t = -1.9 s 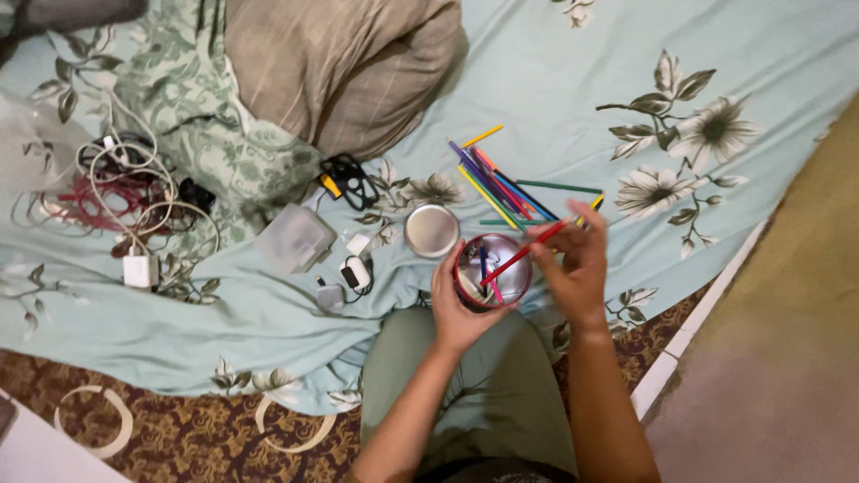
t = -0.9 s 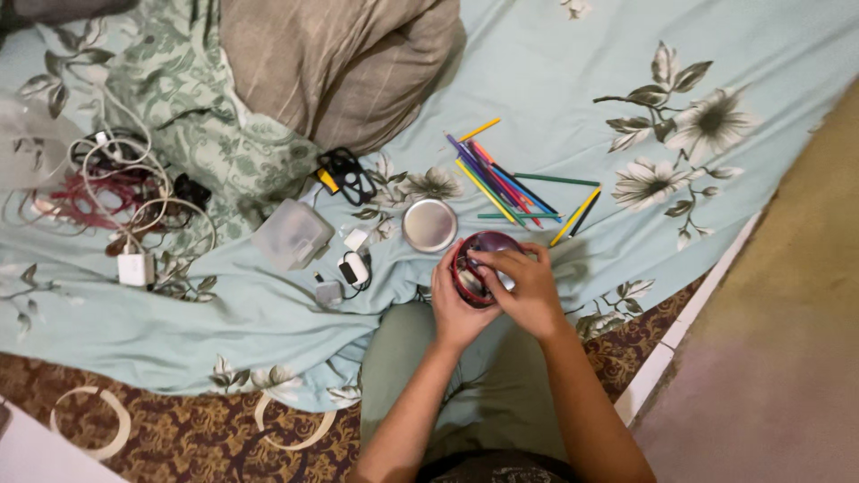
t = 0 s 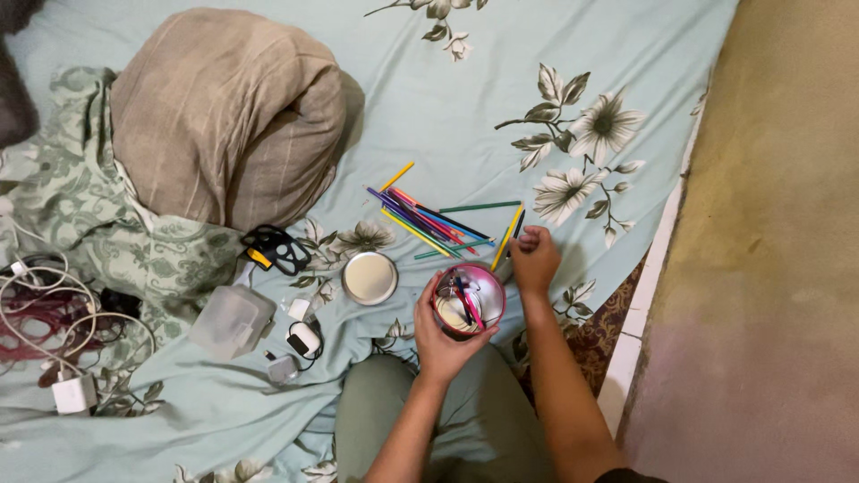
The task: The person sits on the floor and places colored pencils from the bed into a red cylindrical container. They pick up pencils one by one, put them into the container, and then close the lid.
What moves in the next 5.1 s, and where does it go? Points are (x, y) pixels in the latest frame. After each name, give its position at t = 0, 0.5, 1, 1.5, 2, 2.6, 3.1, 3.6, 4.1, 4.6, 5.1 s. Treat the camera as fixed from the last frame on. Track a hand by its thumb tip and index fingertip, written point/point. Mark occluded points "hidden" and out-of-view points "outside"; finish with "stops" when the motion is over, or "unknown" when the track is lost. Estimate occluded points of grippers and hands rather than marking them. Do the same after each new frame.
red cylindrical container: (468, 299) (463, 292) (467, 293) (473, 292) (472, 285) (468, 279) (467, 278) (469, 277) (471, 278) (469, 278) (464, 283)
black pencil: (517, 231) (526, 231) (491, 272) (470, 289) hidden hidden hidden hidden hidden hidden hidden
yellow pencil: (507, 236) (507, 236) (507, 236) (507, 236) (507, 236) (507, 227) (517, 225) (505, 255) (453, 290) (442, 283) (442, 283)
left hand: (494, 328)/(435, 276) (490, 323)/(428, 273) (497, 323)/(435, 270) (494, 325)/(443, 270) (501, 317)/(437, 263) (496, 310)/(431, 257) (495, 309)/(430, 256) (497, 309)/(431, 257) (490, 310)/(435, 257) (496, 310)/(433, 258) (492, 314)/(427, 260)
right hand: (511, 238)/(526, 230) (522, 235)/(520, 227) (484, 277)/(505, 237) (471, 311)/(475, 295) (501, 262)/(497, 251) (510, 215)/(527, 209) (525, 206)/(528, 199) (522, 233)/(527, 221) (460, 281)/(463, 274) (479, 262)/(476, 254) (525, 230)/(528, 223)

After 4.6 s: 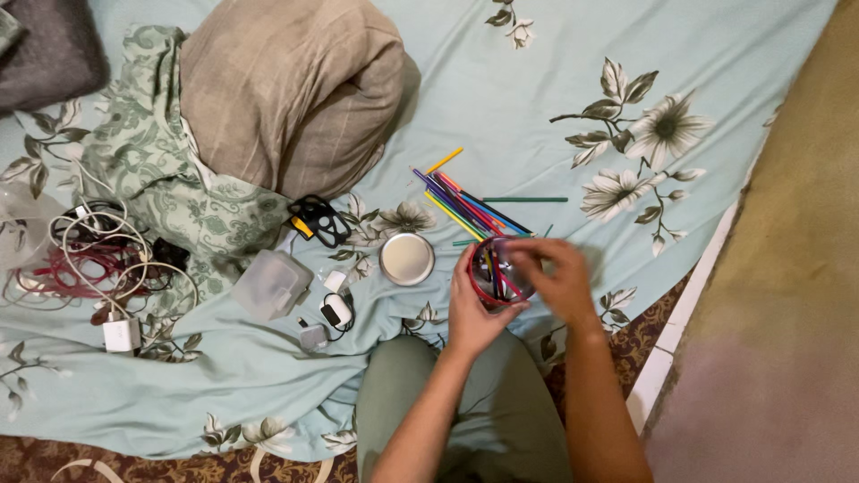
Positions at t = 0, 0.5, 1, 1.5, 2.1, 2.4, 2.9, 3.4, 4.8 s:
red cylindrical container: (502, 271) (496, 275) (496, 276) (498, 272) (495, 275) (470, 281) (455, 287) stops
short gray-teal pencil: (548, 231) (548, 231) (544, 231) (515, 262) (488, 275) hidden hidden hidden hidden
teal green pencil: (489, 239) (489, 239) (489, 239) (489, 239) (489, 239) (489, 239) (487, 239) (493, 235) (449, 283)
left hand: (526, 306)/(467, 247) (521, 309)/(461, 248) (520, 309)/(460, 249) (523, 308)/(462, 246) (521, 310)/(464, 250) (500, 310)/(432, 262) (483, 313)/(415, 269) (483, 312)/(416, 267) (481, 314)/(423, 267)
right hand: (514, 256)/(512, 247) (560, 230)/(563, 224) (540, 232)/(552, 226) (530, 255)/(531, 245) (503, 269)/(499, 258) (567, 219)/(562, 213) (523, 227)/(521, 244) (528, 220)/(528, 233) (440, 295)/(447, 278)

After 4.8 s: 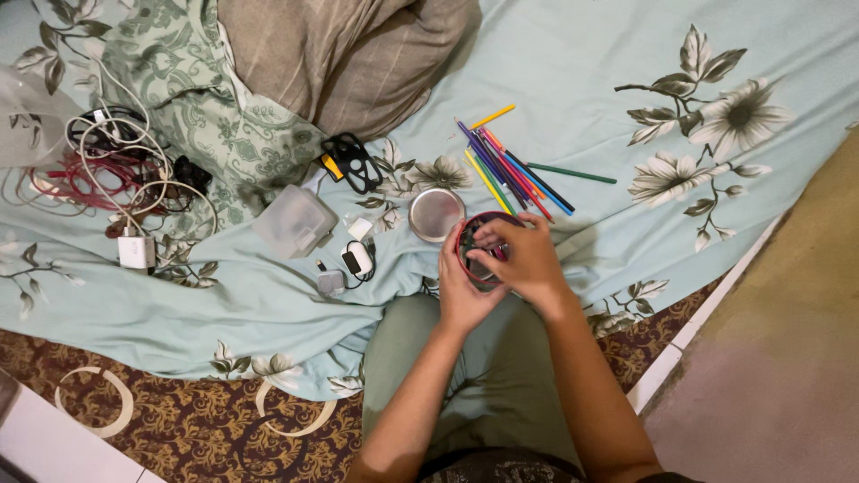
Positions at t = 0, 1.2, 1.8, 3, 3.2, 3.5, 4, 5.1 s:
red cylindrical container: (489, 248) (518, 239) (513, 238) (483, 243) (490, 241) (501, 236) (500, 241) (495, 234)
dark green pencil: (572, 173) (550, 164) (568, 190) (493, 241) (493, 241) (493, 241) hidden hidden
black pencil: (541, 181) (541, 181) (541, 181) (541, 181) (541, 181) (541, 181) (534, 157) (487, 228)
left hand: (510, 281)/(456, 224) (542, 272)/(481, 213) (539, 270)/(476, 211) (511, 274)/(446, 223) (520, 271)/(452, 221) (532, 269)/(464, 214) (528, 270)/(464, 214) (509, 263)/(459, 211)
right hand: (471, 256)/(480, 239) (557, 179)/(560, 164) (555, 212)/(560, 188) (538, 231)/(531, 225) (574, 195)/(569, 190) (560, 179)/(559, 172) (536, 179)/(539, 165) (483, 248)/(491, 240)

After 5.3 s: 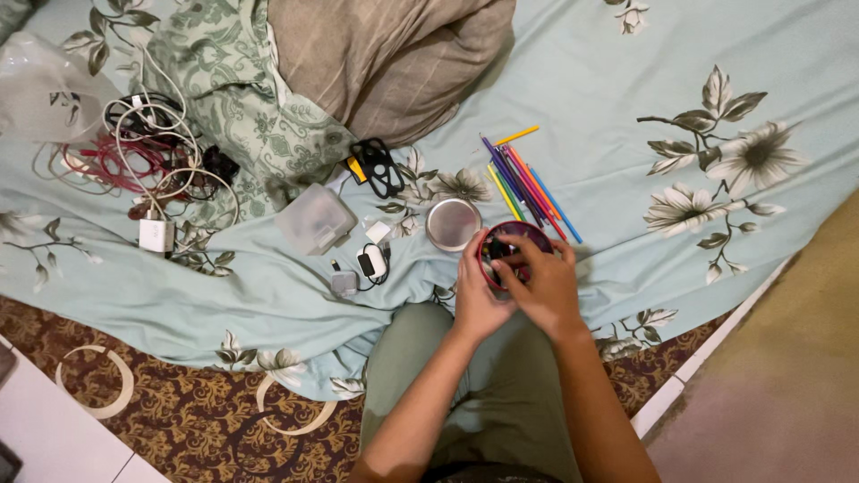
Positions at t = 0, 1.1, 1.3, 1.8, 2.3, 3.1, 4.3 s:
blue pencil: (554, 203) (554, 203) (566, 186) (599, 194) (591, 222) (489, 253) (479, 240)
left hand: (525, 287)/(480, 230) (544, 284)/(483, 225) (543, 284)/(483, 223) (544, 283)/(482, 224) (540, 289)/(482, 228) (523, 284)/(482, 232) (532, 275)/(469, 222)
right hand: (496, 266)/(501, 244) (559, 205)/(565, 195) (558, 207)/(563, 196) (582, 208)/(582, 193) (571, 235)/(580, 222) (499, 267)/(506, 236) (546, 190)/(552, 177)

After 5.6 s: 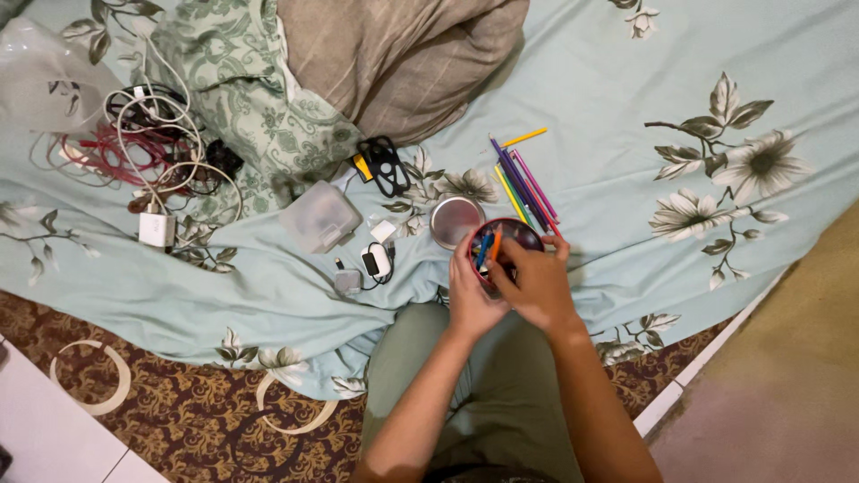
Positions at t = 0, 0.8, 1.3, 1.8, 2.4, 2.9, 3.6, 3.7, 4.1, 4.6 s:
red cylindrical container: (506, 254) (502, 252) (500, 237) (499, 234) (500, 240) (506, 253) (505, 248) stops
orange pencil: (495, 246) (477, 244) stops
short golden yellow pencil: (525, 137) (525, 137) (525, 137) (513, 143) (532, 208) (503, 264) hidden hidden hidden hidden
left hand: (516, 286)/(470, 233) (520, 284)/(468, 229) (528, 270)/(463, 215) (524, 267)/(461, 213) (523, 273)/(462, 218) (514, 281)/(472, 229) (531, 283)/(470, 224) stops
right hand: (490, 264)/(496, 259) (502, 254)/(497, 241) (545, 150)/(536, 138) (523, 149)/(519, 141) (528, 220)/(553, 188) (502, 261)/(497, 240) (571, 219)/(573, 206) (563, 210)/(563, 198) (541, 199)/(546, 189) (543, 195)/(543, 188)

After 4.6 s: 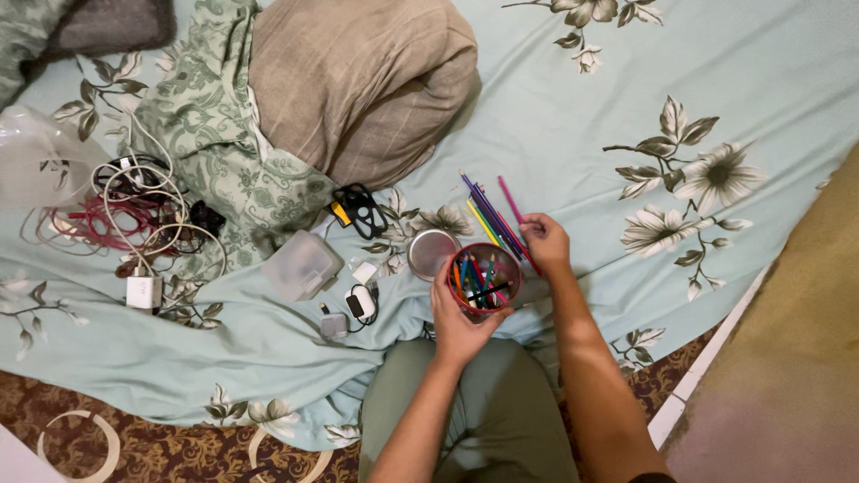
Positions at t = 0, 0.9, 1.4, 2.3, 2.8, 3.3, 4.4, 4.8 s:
red cylindrical container: (483, 279) (484, 287) (487, 288) (486, 284) (485, 283) (485, 283) (470, 306) (472, 305)
magenta pencil: (513, 204) (488, 294) (458, 300) hidden hidden hidden hidden hidden
red pencil: (521, 248) (521, 248) (521, 248) (519, 243) (532, 235) (497, 295) hidden hidden
left hand: (511, 308)/(447, 258) (511, 322)/(450, 268) (499, 317)/(452, 269) (514, 315)/(450, 264) (512, 315)/(449, 263) (512, 317)/(450, 265) (495, 338)/(436, 284) (496, 338)/(437, 285)
right hand: (523, 225)/(523, 218) (507, 284)/(502, 284) (470, 300)/(469, 282) (532, 266)/(536, 251) (547, 264)/(546, 253) (514, 272)/(518, 273) (520, 303)/(520, 294) (525, 325)/(530, 307)

